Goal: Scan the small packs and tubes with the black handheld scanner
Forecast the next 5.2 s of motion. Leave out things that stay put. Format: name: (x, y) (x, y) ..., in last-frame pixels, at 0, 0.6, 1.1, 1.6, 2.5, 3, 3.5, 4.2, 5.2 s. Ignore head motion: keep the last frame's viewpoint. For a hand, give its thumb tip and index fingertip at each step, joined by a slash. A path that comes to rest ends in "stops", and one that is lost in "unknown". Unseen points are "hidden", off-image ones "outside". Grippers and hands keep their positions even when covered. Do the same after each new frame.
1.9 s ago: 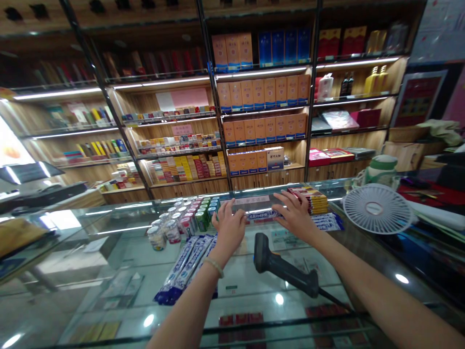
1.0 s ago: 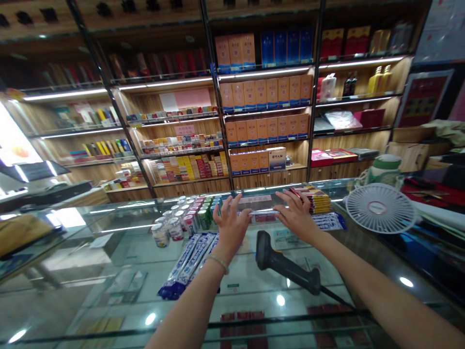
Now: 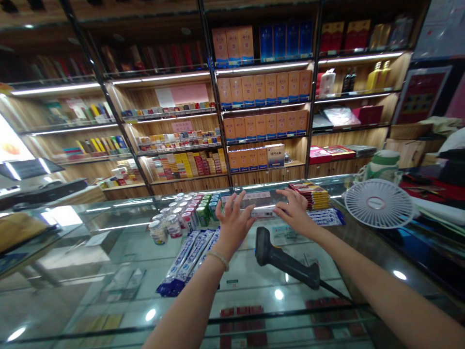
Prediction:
black handheld barcode scanner: (283, 261) (283, 261) (283, 261) (283, 261) (286, 240) (290, 242) (288, 241) (280, 257) (282, 271)
right hand: (274, 208)/(274, 212) (278, 207)/(277, 209) (273, 209)/(271, 193) (269, 266)/(275, 233) (281, 255)/(282, 243) (288, 260)/(287, 239) (291, 258)/(290, 246) (277, 266)/(274, 241) (272, 290)/(268, 252)

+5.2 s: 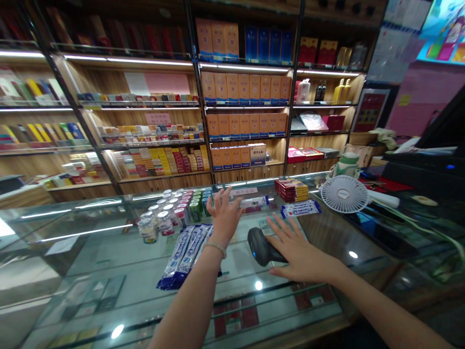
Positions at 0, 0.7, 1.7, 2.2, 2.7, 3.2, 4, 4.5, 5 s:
long blue and white candy pack: (250, 203) (249, 203) (254, 204) (255, 203) (257, 202) (267, 191) (308, 200) stops
left hand: (242, 209)/(242, 201) (243, 210)/(243, 201) (248, 210)/(246, 211) (249, 208)/(248, 200) (248, 208)/(247, 201) (256, 200)/(257, 190) (296, 206)/(298, 201) (296, 211)/(297, 206) (295, 211)/(297, 208)
right hand: (270, 271)/(264, 239) (264, 213)/(258, 200) (264, 203)/(264, 203) (268, 200)/(267, 203) (267, 206)/(269, 198) (279, 193)/(279, 186) (321, 203)/(320, 197) (318, 208)/(317, 203) (320, 208)/(316, 202)

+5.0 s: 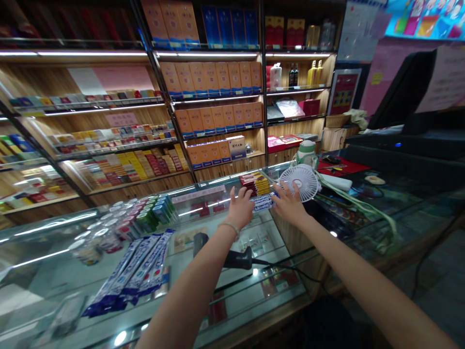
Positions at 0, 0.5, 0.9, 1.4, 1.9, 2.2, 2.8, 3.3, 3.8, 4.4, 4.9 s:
long blue and white candy pack: hidden hidden hidden hidden hidden (102, 290) (102, 290) (116, 287) (121, 280) (136, 253) (173, 218)
left hand: (251, 211)/(254, 207) (255, 212)/(254, 193) (248, 205)/(246, 189) (212, 209)/(209, 193) (158, 227)/(156, 213) (131, 243)/(130, 230) (134, 276)/(129, 263) (147, 290)/(139, 278) (147, 289)/(142, 275) (153, 259)/(152, 251) (176, 225)/(178, 216)
right hand: (275, 205)/(273, 199) (269, 205)/(268, 191) (266, 201)/(262, 187) (234, 207)/(231, 193) (198, 216)/(193, 203) (171, 228)/(166, 215) (176, 247)/(162, 243) (179, 253)/(173, 245) (180, 247)/(178, 238) (191, 228)/(192, 219) (211, 211)/(215, 203)

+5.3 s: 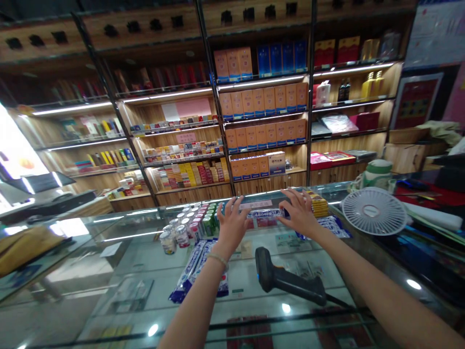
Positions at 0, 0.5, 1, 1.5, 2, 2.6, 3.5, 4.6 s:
black handheld barcode scanner: (286, 280) (286, 280) (286, 280) (286, 280) (286, 280) (286, 280) (283, 276) (286, 245)
long blue and white candy pack: (263, 213) (264, 218) (264, 221) (264, 221) (262, 221) (256, 220) (251, 223) (247, 221)
left hand: (247, 220)/(250, 213) (250, 222)/(251, 222) (256, 225)/(256, 227) (263, 230)/(261, 217) (254, 227)/(253, 220) (249, 226)/(248, 219) (247, 226)/(247, 219) (244, 226)/(245, 218)
right hand: (278, 215)/(281, 210) (280, 216)/(282, 217) (274, 222)/(272, 217) (271, 224)/(271, 216) (275, 223)/(276, 214) (276, 222)/(271, 208) (276, 290)/(278, 266) (283, 260)/(284, 249)

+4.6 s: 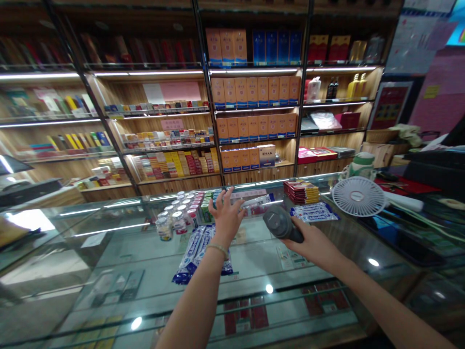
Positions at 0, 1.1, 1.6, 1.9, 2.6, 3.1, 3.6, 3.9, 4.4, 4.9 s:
black handheld barcode scanner: (286, 226) (275, 246) (283, 254) stops
long blue and white candy pack: (254, 202) (255, 203) (255, 203) (256, 203) (262, 207) (264, 205) (265, 206) (266, 204) (270, 201) (312, 188)
left hand: (243, 211)/(244, 203) (245, 212)/(245, 204) (245, 212)/(245, 205) (245, 212)/(245, 205) (255, 215)/(255, 209) (258, 214)/(256, 207) (256, 212)/(255, 206) (254, 210)/(253, 205) (256, 208)/(255, 202) (293, 196)/(292, 190)
right hand: (284, 239)/(284, 229) (273, 253)/(277, 242) (273, 228)/(270, 213) (270, 217)/(265, 201) (271, 208)/(271, 205) (273, 207)/(274, 206) (274, 207)/(274, 208) (273, 209)/(275, 200) (279, 203)/(279, 196) (317, 192)/(318, 184)

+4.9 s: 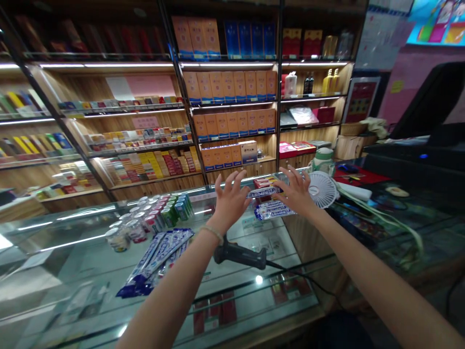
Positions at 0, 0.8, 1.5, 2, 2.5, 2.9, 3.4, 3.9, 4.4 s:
long blue and white candy pack: (262, 192) (281, 203) (280, 204) (273, 210) stops
left hand: (249, 199)/(248, 194) (271, 215)/(271, 207) (273, 219)/(271, 212) (274, 218)/(273, 200) (259, 212)/(256, 200) (233, 215)/(231, 202) (194, 228)/(193, 214) (156, 244)/(155, 233) (159, 266)/(150, 262)
right hand: (274, 193)/(275, 185) (293, 210)/(292, 205) (294, 214)/(292, 208) (287, 213)/(282, 197) (272, 209)/(269, 195) (246, 212)/(241, 198) (223, 218)/(218, 204) (193, 228)/(189, 216) (187, 250)/(181, 240)

